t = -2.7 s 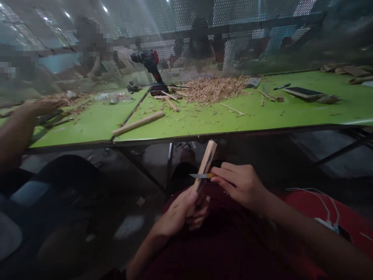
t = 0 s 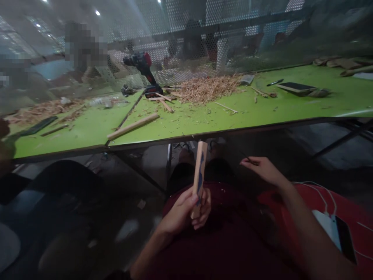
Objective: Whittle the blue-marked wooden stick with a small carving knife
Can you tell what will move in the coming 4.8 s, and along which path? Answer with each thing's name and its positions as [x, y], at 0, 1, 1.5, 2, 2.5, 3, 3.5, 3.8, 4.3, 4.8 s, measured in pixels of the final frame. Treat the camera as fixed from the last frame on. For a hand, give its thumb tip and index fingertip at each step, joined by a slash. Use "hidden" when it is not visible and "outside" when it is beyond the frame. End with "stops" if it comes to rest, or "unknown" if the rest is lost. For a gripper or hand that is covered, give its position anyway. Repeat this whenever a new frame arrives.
blue-marked wooden stick: [199, 178] [188, 178] [191, 179] [192, 179] [192, 180] [185, 178] [176, 183] [175, 183] [213, 183] [202, 174]
small yellow-handled carving knife: [251, 161] [229, 183] [248, 174] [250, 179] [251, 184] [255, 182] [253, 167] [210, 176] [243, 155] [235, 152]
left hand: [196, 194]/[202, 203] [188, 190]/[192, 200] [192, 190]/[195, 199] [193, 190]/[195, 199] [193, 190]/[196, 198] [192, 187]/[199, 190] [196, 184]/[199, 182] [197, 183]/[199, 182] [196, 208]/[204, 182] [203, 192]/[206, 184]
right hand: [241, 164]/[241, 166] [224, 187]/[225, 188] [242, 173]/[245, 177] unknown

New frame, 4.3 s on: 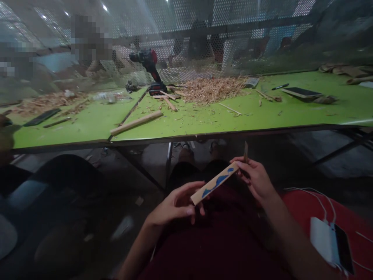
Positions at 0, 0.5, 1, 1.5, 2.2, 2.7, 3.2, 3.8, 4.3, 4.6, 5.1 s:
blue-marked wooden stick: [214, 184] [203, 175] [199, 164] [199, 163] [203, 161] [206, 162] [207, 164] [205, 163] [210, 162] [209, 163] [206, 162]
small yellow-handled carving knife: [246, 157] [238, 154] [209, 184] [209, 185] [212, 183] [214, 184] [214, 185] [211, 182] [221, 180] [214, 182] [213, 183]
left hand: [196, 208]/[205, 183] [204, 192]/[207, 185] [203, 189]/[202, 174] [206, 191]/[204, 174] [209, 192]/[207, 178] [211, 192]/[211, 180] [210, 192]/[210, 181] [207, 189]/[208, 185] [211, 191]/[211, 185] [209, 188]/[210, 182] [208, 188]/[209, 183]
right hand: [235, 162]/[230, 162] [233, 157]/[226, 154] [214, 189]/[205, 181] [214, 187]/[210, 179] [217, 184]/[213, 177] [220, 186]/[215, 179] [219, 186]/[215, 181] [218, 179]/[214, 177] [223, 182]/[222, 182] [214, 185]/[217, 186] [213, 185]/[219, 185]

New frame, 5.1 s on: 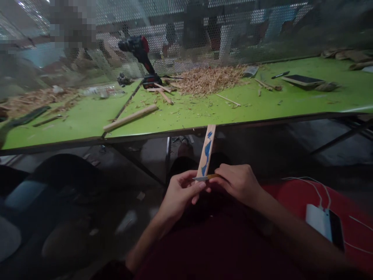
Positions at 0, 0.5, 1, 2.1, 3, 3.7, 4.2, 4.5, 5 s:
blue-marked wooden stick: [205, 156] [209, 163] [208, 157] [210, 160] [211, 162] [209, 163] stops
small yellow-handled carving knife: [212, 177] [232, 150] [216, 177] [218, 174] [229, 166] [217, 176] [219, 170] [220, 169] [222, 168]
left hand: [208, 182]/[208, 176] [211, 189]/[210, 184] [212, 187]/[211, 172] [211, 191]/[211, 174] [211, 194]/[211, 175] [211, 188]/[210, 168] stops
right hand: [212, 178]/[219, 178] [232, 157]/[235, 159] [216, 178]/[220, 181] [219, 175]/[224, 174] [230, 168]/[222, 165] [217, 178]/[213, 172] [219, 173]/[217, 167] [220, 171]/[218, 165] [222, 170]/[219, 164]

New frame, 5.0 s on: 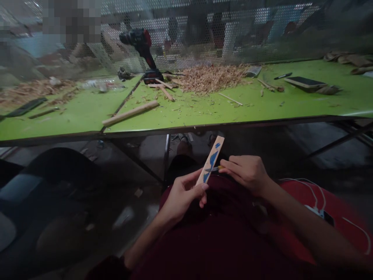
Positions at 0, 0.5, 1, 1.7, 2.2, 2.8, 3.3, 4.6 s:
blue-marked wooden stick: [210, 164] [207, 164] [203, 164] [169, 119] [166, 129] [177, 131] [184, 134] [190, 145]
small yellow-handled carving knife: [221, 167] [225, 163] [215, 171] [184, 124] [188, 127] [192, 130] [198, 131] [207, 137]
left hand: [210, 185]/[210, 168] [208, 186]/[208, 169] [207, 185]/[205, 177] [180, 134]/[178, 145] [171, 134]/[169, 145] [186, 140]/[185, 148] [193, 145]/[191, 151] [197, 151]/[196, 158]
right hand: [222, 169]/[218, 163] [225, 166]/[223, 161] [214, 175]/[217, 175] [183, 114]/[190, 118] unknown

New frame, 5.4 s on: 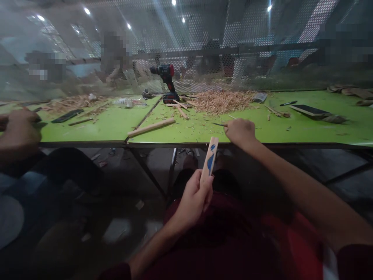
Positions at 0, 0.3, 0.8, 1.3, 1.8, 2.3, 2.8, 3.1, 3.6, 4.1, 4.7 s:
blue-marked wooden stick: [207, 167] [204, 163] [214, 168] [206, 163] [201, 162] [207, 166] [206, 165] [217, 175] [205, 163] [201, 166] [199, 177]
small yellow-handled carving knife: [227, 126] [218, 158] [225, 133] [215, 159] [212, 149] [238, 135] [216, 151] [235, 128] [216, 153] [216, 154] [203, 164]
left hand: [213, 171]/[209, 178] [211, 169]/[208, 175] [216, 175]/[212, 181] [213, 172]/[210, 176] [207, 167]/[204, 174] [212, 174]/[209, 180] [209, 177]/[209, 178] [215, 187]/[214, 187] [218, 185]/[213, 171] [211, 175]/[207, 165] [205, 169]/[206, 173]
right hand: [228, 128]/[227, 131] [220, 153]/[220, 156] [227, 135]/[227, 139] [220, 152]/[219, 156] [215, 143]/[214, 146] [238, 133]/[238, 136] [221, 143]/[219, 146] [238, 127]/[235, 130] [216, 152]/[215, 157] [212, 153]/[214, 159] [209, 158]/[209, 161]

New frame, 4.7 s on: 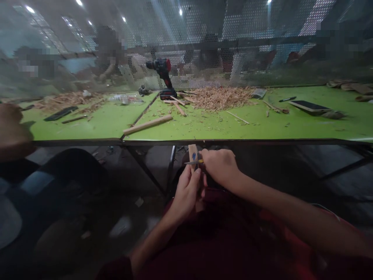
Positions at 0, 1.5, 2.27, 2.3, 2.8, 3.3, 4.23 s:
blue-marked wooden stick: [196, 175] [191, 175] [195, 186] [200, 197] [195, 178] [190, 177] [199, 200]
small yellow-handled carving knife: [201, 162] [199, 154] [209, 123] [215, 114] [202, 156] [198, 149] [215, 105]
left hand: [202, 167]/[203, 171] [201, 166]/[198, 173] [198, 178]/[197, 185] [199, 178]/[197, 185] [206, 169]/[203, 176] [201, 168]/[195, 173] [200, 182]/[197, 189]
right hand: [206, 156]/[207, 158] [199, 144]/[203, 148] [212, 120]/[213, 124] [216, 116]/[217, 120] [205, 147]/[206, 151] [203, 141]/[202, 143] [220, 104]/[220, 107]

